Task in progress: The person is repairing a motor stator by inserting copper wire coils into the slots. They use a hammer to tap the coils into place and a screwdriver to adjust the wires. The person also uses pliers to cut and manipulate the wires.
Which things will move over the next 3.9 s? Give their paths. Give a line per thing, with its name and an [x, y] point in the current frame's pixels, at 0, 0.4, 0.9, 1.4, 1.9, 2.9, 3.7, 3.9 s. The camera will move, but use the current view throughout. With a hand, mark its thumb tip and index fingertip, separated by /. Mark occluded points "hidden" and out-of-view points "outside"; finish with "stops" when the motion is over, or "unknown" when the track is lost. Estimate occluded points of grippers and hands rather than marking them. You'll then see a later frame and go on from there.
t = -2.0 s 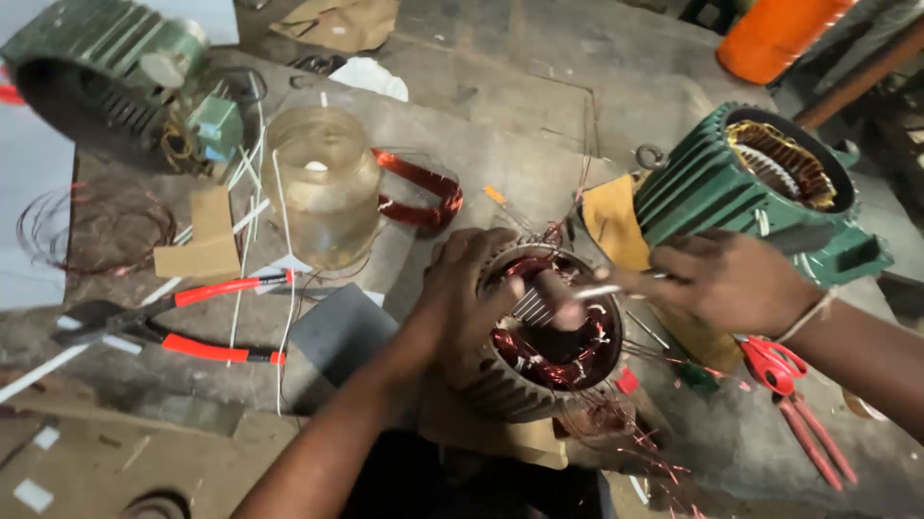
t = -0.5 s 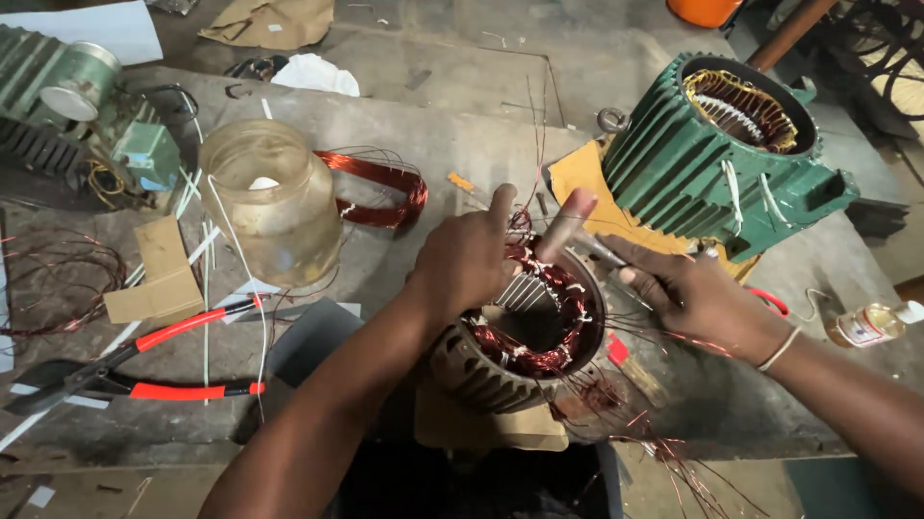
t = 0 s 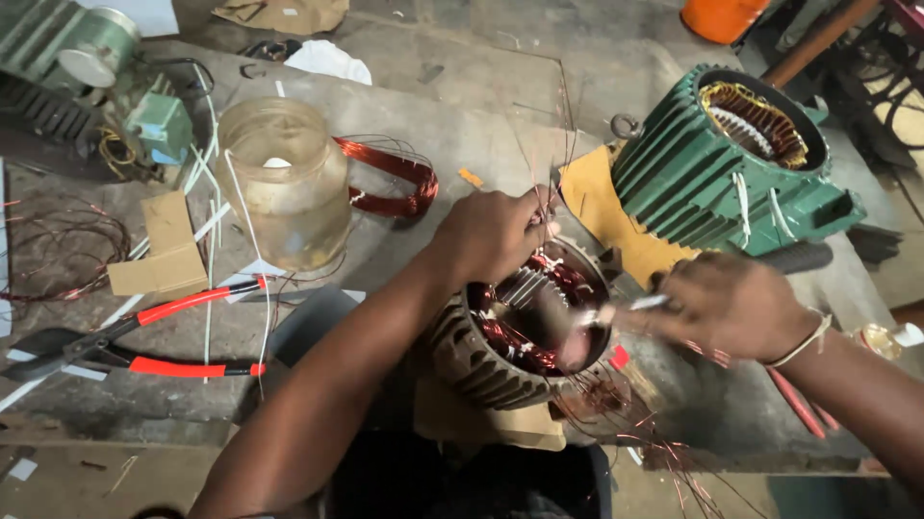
small mallet with black grip: [679, 294] [656, 269] [691, 270] [689, 276] [681, 258] [718, 360] [735, 306] [696, 279]
grey motor stator with red copper windings: [523, 320] [524, 321] [521, 316] [519, 320] [517, 313] [552, 310] [531, 318] [525, 317]
left hand: [551, 231]/[545, 199] [550, 225]/[546, 200] [549, 224]/[547, 200] [545, 220]/[550, 194] [544, 225]/[550, 189] [577, 257]/[582, 246] [551, 189]/[560, 198] [544, 181]/[554, 193]
right hand: [666, 299]/[606, 307] [653, 279]/[567, 286] [675, 291]/[590, 262] [687, 288]/[593, 268] [671, 277]/[593, 254] [703, 356]/[700, 318] [684, 329]/[632, 275] [704, 307]/[646, 278]

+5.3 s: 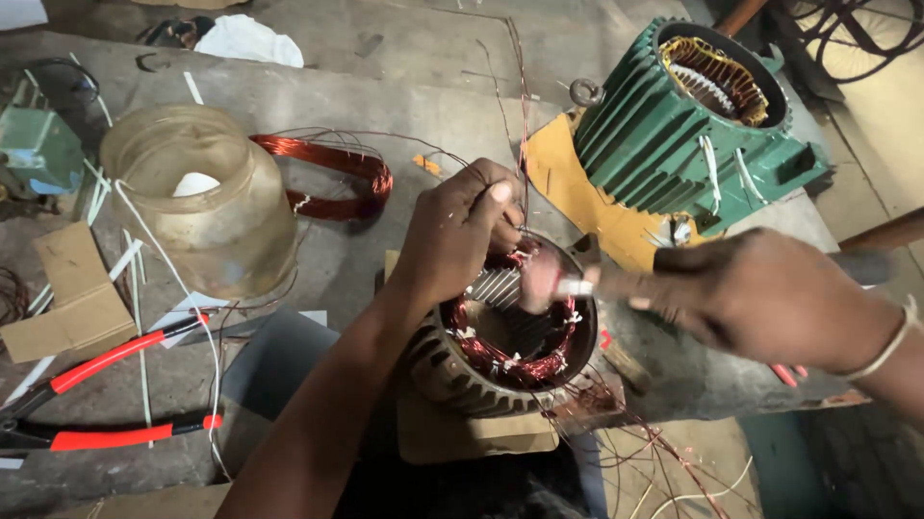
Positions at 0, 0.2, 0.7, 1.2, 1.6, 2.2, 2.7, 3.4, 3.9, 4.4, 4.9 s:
small mallet with black grip: [693, 283] [681, 290] [707, 314] [645, 376] [675, 383] [649, 362] [654, 348] [669, 324] [454, 190] [125, 415] [319, 316]
left hand: [506, 187]/[516, 197] [504, 189]/[514, 195] [511, 194]/[504, 173] [502, 430]/[495, 381] [432, 350]/[437, 338] [427, 349]/[443, 337] [416, 351]/[434, 339] [395, 351]/[404, 305] [336, 146]/[347, 145] [184, 405]/[173, 325] [368, 292]/[351, 224]
right hand: [687, 301]/[605, 280] [695, 300]/[603, 281] [690, 323]/[660, 263] [631, 385]/[606, 324] [658, 402]/[624, 364] [651, 344]/[620, 279] [634, 365]/[574, 295] [677, 359]/[623, 284] [648, 326]/[670, 271] [613, 280]/[621, 237] [584, 267]/[592, 218]

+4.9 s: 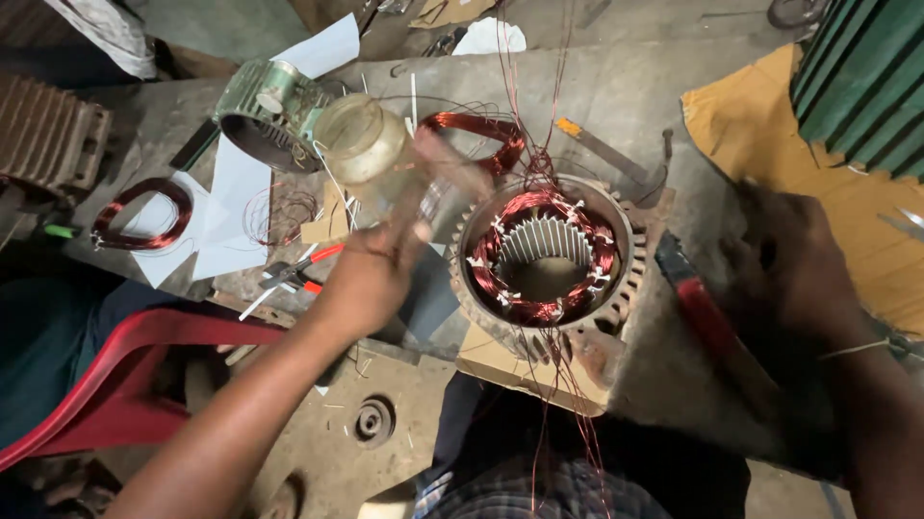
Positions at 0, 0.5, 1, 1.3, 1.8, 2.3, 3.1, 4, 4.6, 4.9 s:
small mallet with black grip: [393, 245] [411, 252] [399, 223] [409, 211] [415, 202] [412, 211] [398, 239] [430, 241] hidden hidden
left hand: [425, 235]/[424, 189] [436, 238]/[435, 193] [417, 245]/[469, 195] [427, 243]/[489, 225] [420, 223]/[521, 192] [438, 237]/[525, 239] [422, 246]/[466, 190] [448, 214]/[454, 192] [509, 236]/[497, 233] [523, 224]/[502, 220]
right hand: [735, 247]/[752, 185] [730, 255]/[752, 189] [736, 249]/[761, 181] [744, 244]/[772, 179] [764, 235]/[806, 170] [761, 236]/[800, 171] [757, 238]/[795, 173] [784, 229]/[823, 177] [787, 238]/[810, 194] [779, 240]/[799, 197]

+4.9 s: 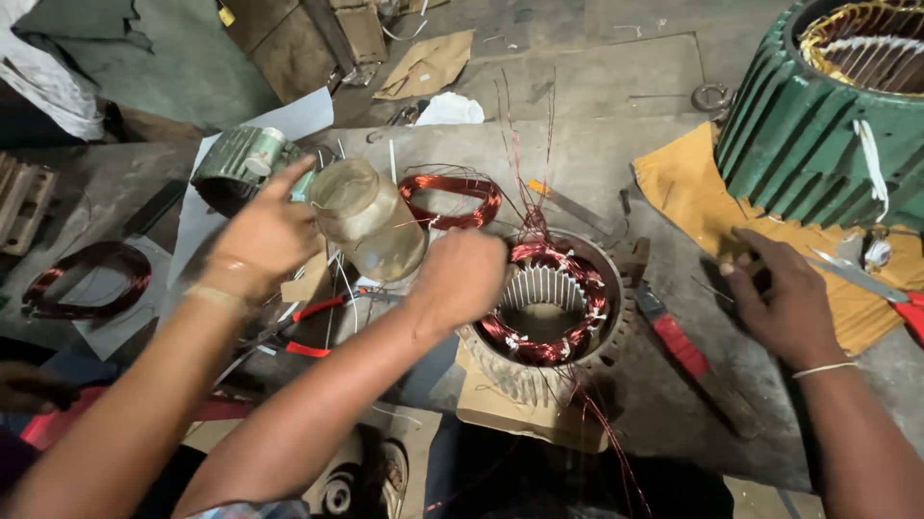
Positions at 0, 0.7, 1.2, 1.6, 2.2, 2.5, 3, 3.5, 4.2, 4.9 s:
left hand: [509, 271]/[488, 268] [475, 256]/[478, 249] [463, 274]/[485, 235] [468, 265]/[480, 230] [465, 287]/[486, 274] [466, 286]/[481, 274] [477, 304]/[491, 299] [473, 291]/[505, 295] [457, 269]/[471, 248] [187, 72]/[208, 72]
right hand: [729, 271]/[740, 233] [743, 258]/[759, 232] [739, 255]/[753, 231] [732, 261]/[747, 236] [752, 269]/[760, 251] [747, 264]/[756, 253] [747, 266]/[752, 252] [759, 268]/[762, 250] [764, 258]/[770, 234] [762, 261]/[764, 247]

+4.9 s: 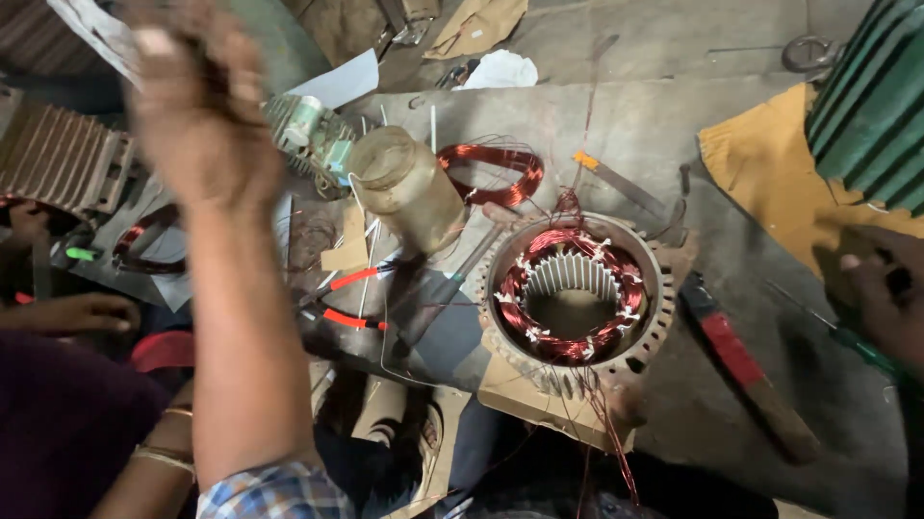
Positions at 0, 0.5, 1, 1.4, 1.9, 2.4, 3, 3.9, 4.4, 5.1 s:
grey motor stator with red copper windings: [575, 300] [575, 300] [575, 300] [575, 300] [575, 300] [575, 300] [575, 300] [553, 337] [543, 331] [560, 341]
left hand: [204, 59]/[227, 57] [505, 332]/[527, 294] [518, 325]/[532, 317] [524, 322]/[529, 321] [482, 338]/[486, 306] [374, 307]/[362, 272] [414, 307]/[430, 325] [392, 389]/[405, 368] [444, 411]/[445, 371] [507, 452]/[477, 384]
right hand: [853, 262]/[858, 245] [854, 261]/[857, 245] [864, 266]/[864, 245] [863, 264]/[866, 249] [864, 274]/[857, 257] [864, 272]/[868, 259] [884, 266]/[889, 254] [574, 439]/[583, 363] [564, 425]/[588, 292] [606, 498]/[571, 336]

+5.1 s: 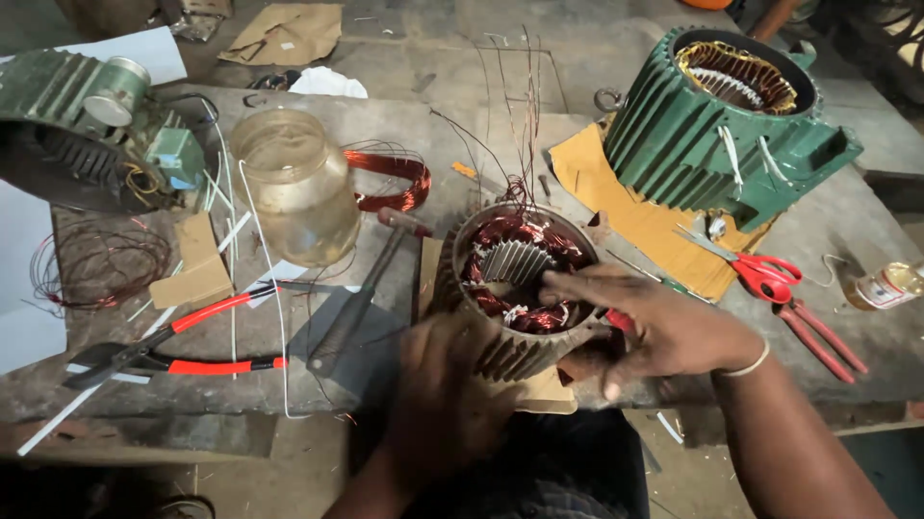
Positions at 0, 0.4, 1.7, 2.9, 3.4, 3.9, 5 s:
left hand: [511, 394]/[486, 330] [558, 365]/[546, 282] [367, 345]/[381, 320] [567, 330]/[566, 293] [590, 423]/[590, 397] [562, 439]/[564, 419] [552, 442]/[560, 422]
right hand: [609, 395]/[556, 273] [659, 391]/[563, 298] [583, 331]/[579, 309] [615, 209]/[619, 181] [705, 205]/[682, 188] [573, 256]/[570, 240] [559, 256]/[570, 239]

